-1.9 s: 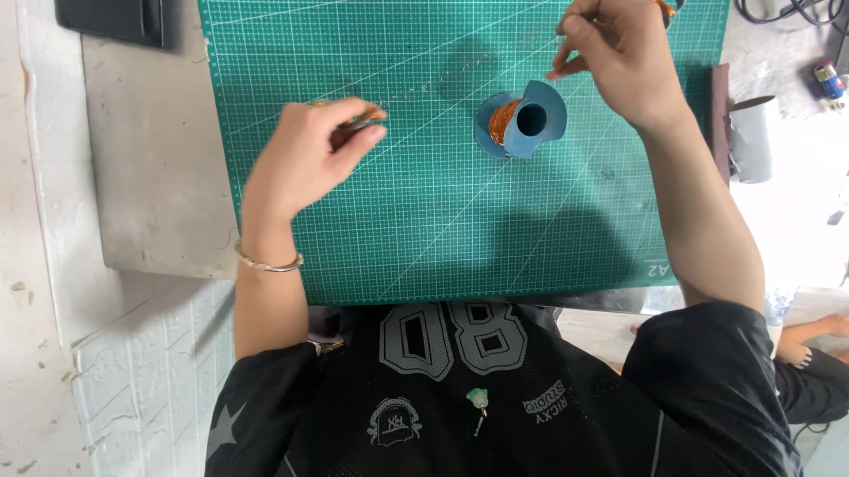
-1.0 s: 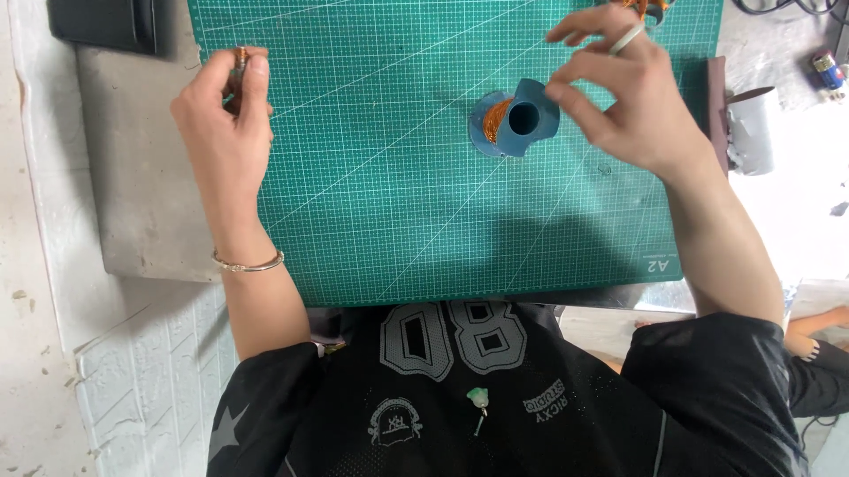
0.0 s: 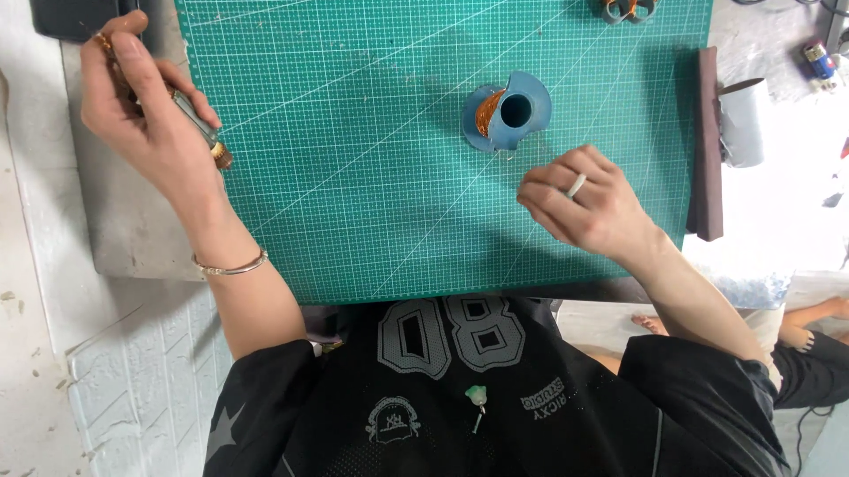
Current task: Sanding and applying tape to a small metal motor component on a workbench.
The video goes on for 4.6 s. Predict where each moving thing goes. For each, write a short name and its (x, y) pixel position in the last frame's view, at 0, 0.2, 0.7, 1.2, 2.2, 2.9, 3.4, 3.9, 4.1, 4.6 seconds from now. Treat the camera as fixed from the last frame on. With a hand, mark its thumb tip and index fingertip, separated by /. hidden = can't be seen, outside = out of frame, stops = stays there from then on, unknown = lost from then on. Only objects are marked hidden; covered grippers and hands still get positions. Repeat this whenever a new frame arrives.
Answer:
blue spool of copper wire: (504, 113) (504, 113) (504, 113) (502, 114) (555, 91) (537, 121) (533, 98) (545, 102) (527, 106) (496, 91)
small metal motor armature: (175, 109) (171, 109) (116, 142) (109, 148) (182, 114) (215, 96) (333, 122) (340, 138) (347, 139) (356, 141)
left hand: (118, 44)/(161, 33) (108, 46)/(151, 33) outside/(49, 125) outside/(28, 116) (130, 50)/(176, 62) (229, 53)/(257, 67) (364, 111)/(369, 125) (374, 133)/(362, 160) (381, 137)/(370, 159) (388, 146)/(383, 152)
right hand: (518, 193)/(522, 195) (506, 199)/(508, 209) (531, 150)/(534, 142) (514, 133)/(523, 116) (551, 92)/(578, 94) (544, 112)/(556, 106) (528, 110)/(546, 104) (537, 100)/(575, 115) (537, 95)/(561, 109) (511, 108)/(523, 99)

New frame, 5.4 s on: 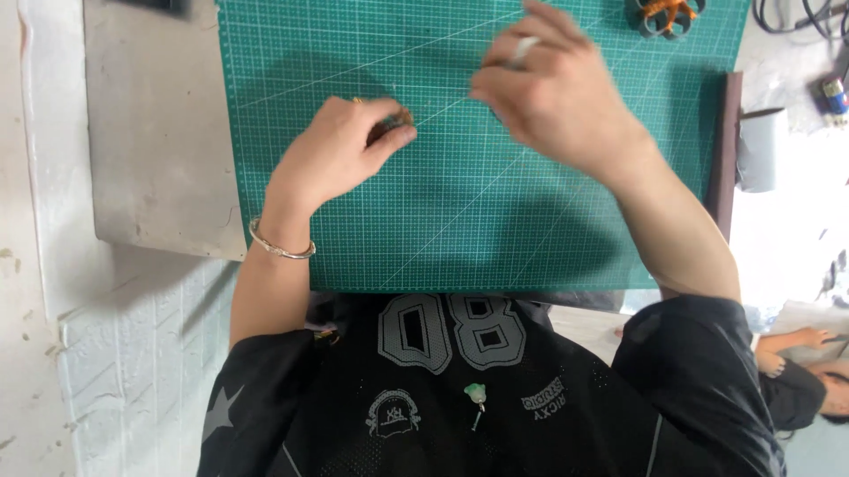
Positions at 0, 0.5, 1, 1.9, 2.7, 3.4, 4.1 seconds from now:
blue spool of copper wire: (532, 83) (530, 78) (534, 66) (544, 81) (544, 82) (549, 71) (554, 65)
small metal motor armature: (382, 127) (298, 94) (272, 70) (335, 107) (332, 107) (354, 123) (361, 128)
left hand: (412, 134)/(409, 134) (332, 89)/(333, 107) (302, 48)/(317, 53) (364, 103)/(319, 130) (355, 103)/(343, 132) (384, 125)/(348, 152) (391, 132)/(351, 155)
right hand: (469, 83)/(481, 86) (540, 9)/(548, 19) (492, 142)/(488, 111) (548, 85)/(576, 75) (494, 148)/(491, 142) (552, 85)/(573, 80) (514, 62)/(516, 76)

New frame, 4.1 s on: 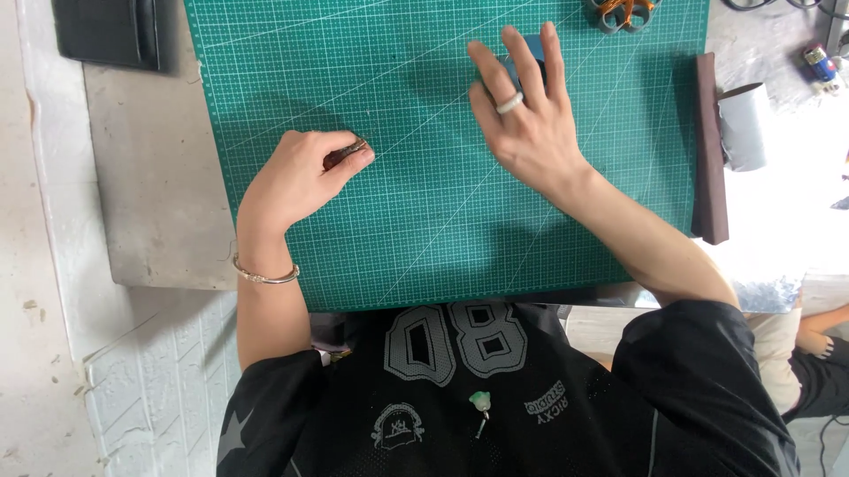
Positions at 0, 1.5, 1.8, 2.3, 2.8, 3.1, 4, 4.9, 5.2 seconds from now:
blue spool of copper wire: (516, 74) (523, 74) (529, 65) (540, 66) (541, 82) (535, 90) (502, 108) (499, 120) (499, 120)
small metal motor armature: (341, 155) (362, 155) (340, 142) (361, 151) (356, 149) (352, 148) (372, 152) (304, 156) (302, 164)
left hand: (370, 156)/(335, 181) (390, 157)/(394, 155) (369, 143)/(373, 142) (393, 153)/(399, 146) (389, 148)/(397, 142) (386, 147)/(394, 141) (397, 157)/(389, 164) (335, 152)/(346, 152) (329, 164)/(341, 156)
right hand: (478, 76)/(481, 89) (535, 88)/(552, 75) (530, 73)/(547, 65) (527, 143)/(524, 136) (524, 89)/(567, 98) (529, 81)/(559, 89) (487, 99)/(535, 103) (496, 47)/(503, 48) (505, 38)/(512, 46)

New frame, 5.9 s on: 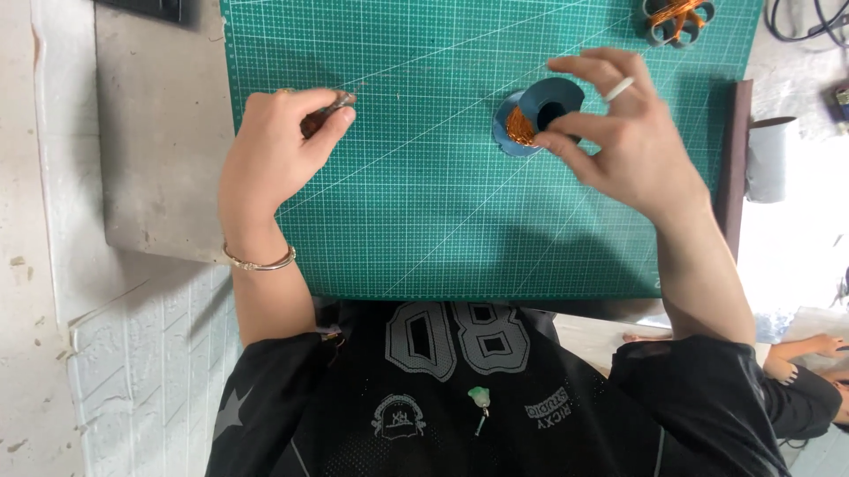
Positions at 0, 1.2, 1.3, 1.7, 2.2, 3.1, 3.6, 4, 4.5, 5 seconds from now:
blue spool of copper wire: (535, 118) (547, 115) (549, 113) (590, 104) (601, 108) (584, 133) stops
small metal motor armature: (322, 115) (400, 138) (394, 137) (388, 134) (410, 148) (427, 154) (435, 164) stops
left hand: (351, 108)/(314, 145) (423, 139)/(421, 152) (419, 137)/(421, 142) (413, 133)/(418, 136) (433, 150)/(430, 163) (452, 160)/(457, 142) (460, 171)/(461, 167) (461, 166)/(464, 163) stops
right hand: (534, 142)/(553, 131) (567, 157)/(562, 111) (604, 121)/(572, 104) (552, 152)/(599, 113) (603, 145)/(616, 121) (565, 161)/(596, 167) (494, 151)/(496, 137) (493, 148)/(505, 155) (480, 155)/(491, 160) (469, 144)/(482, 150)

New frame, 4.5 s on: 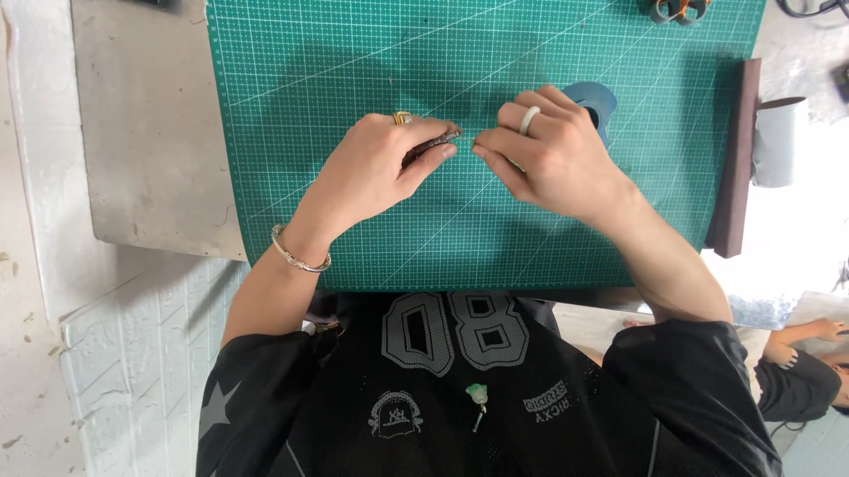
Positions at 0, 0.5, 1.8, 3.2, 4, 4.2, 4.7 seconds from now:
right hand: (475, 140)/(487, 145) (463, 127)/(477, 133) (484, 152)/(478, 161) (481, 139)/(477, 139) (473, 137)/(468, 142) (484, 130)/(472, 134) (479, 129)/(484, 135)

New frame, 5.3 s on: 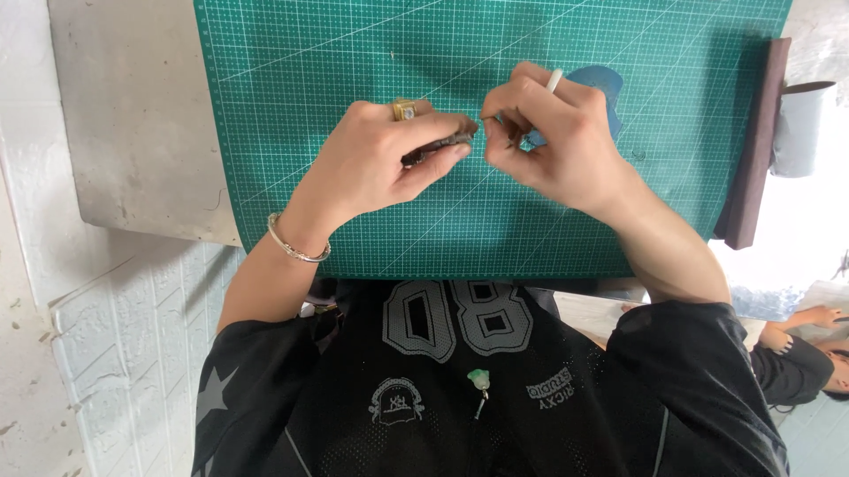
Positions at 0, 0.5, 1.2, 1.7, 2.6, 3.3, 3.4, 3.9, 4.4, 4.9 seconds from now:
small metal motor armature: (435, 147) (442, 155) (419, 102) (446, 126) (440, 138) (442, 124) (445, 138) (426, 139) (420, 135) (406, 104)
left hand: (463, 145)/(464, 140) (463, 151)/(470, 136) (442, 97)/(441, 82) (458, 126)/(446, 108) (472, 142)/(455, 147) (466, 123)/(456, 138) (476, 142)/(459, 155) (468, 134)/(454, 145) (460, 129)/(440, 151) (446, 86)/(438, 122)
right hand: (496, 114)/(493, 120) (485, 117)/(487, 123) (480, 122)/(486, 131) (476, 109)/(463, 95) (478, 129)/(480, 128) (489, 115)/(476, 118) (493, 113)/(485, 115) (501, 116)/(499, 122) (496, 116)/(487, 124) (515, 104)/(494, 99)

